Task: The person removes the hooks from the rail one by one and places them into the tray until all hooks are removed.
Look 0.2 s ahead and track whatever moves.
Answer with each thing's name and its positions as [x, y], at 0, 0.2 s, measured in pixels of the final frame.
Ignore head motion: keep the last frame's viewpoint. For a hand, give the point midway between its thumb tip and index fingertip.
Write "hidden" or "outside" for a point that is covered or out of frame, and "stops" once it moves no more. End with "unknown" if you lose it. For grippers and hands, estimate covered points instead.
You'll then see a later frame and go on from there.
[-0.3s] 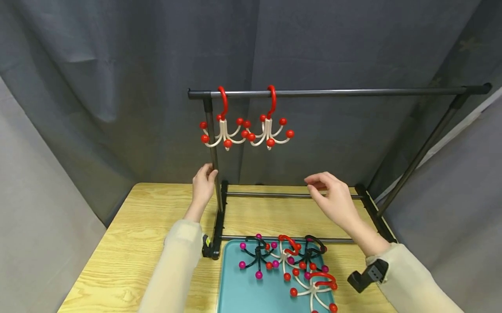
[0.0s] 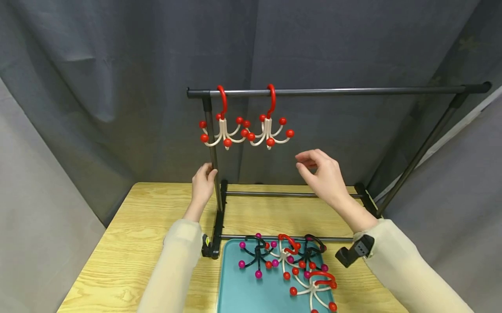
right hand: [303, 162] [298, 152]

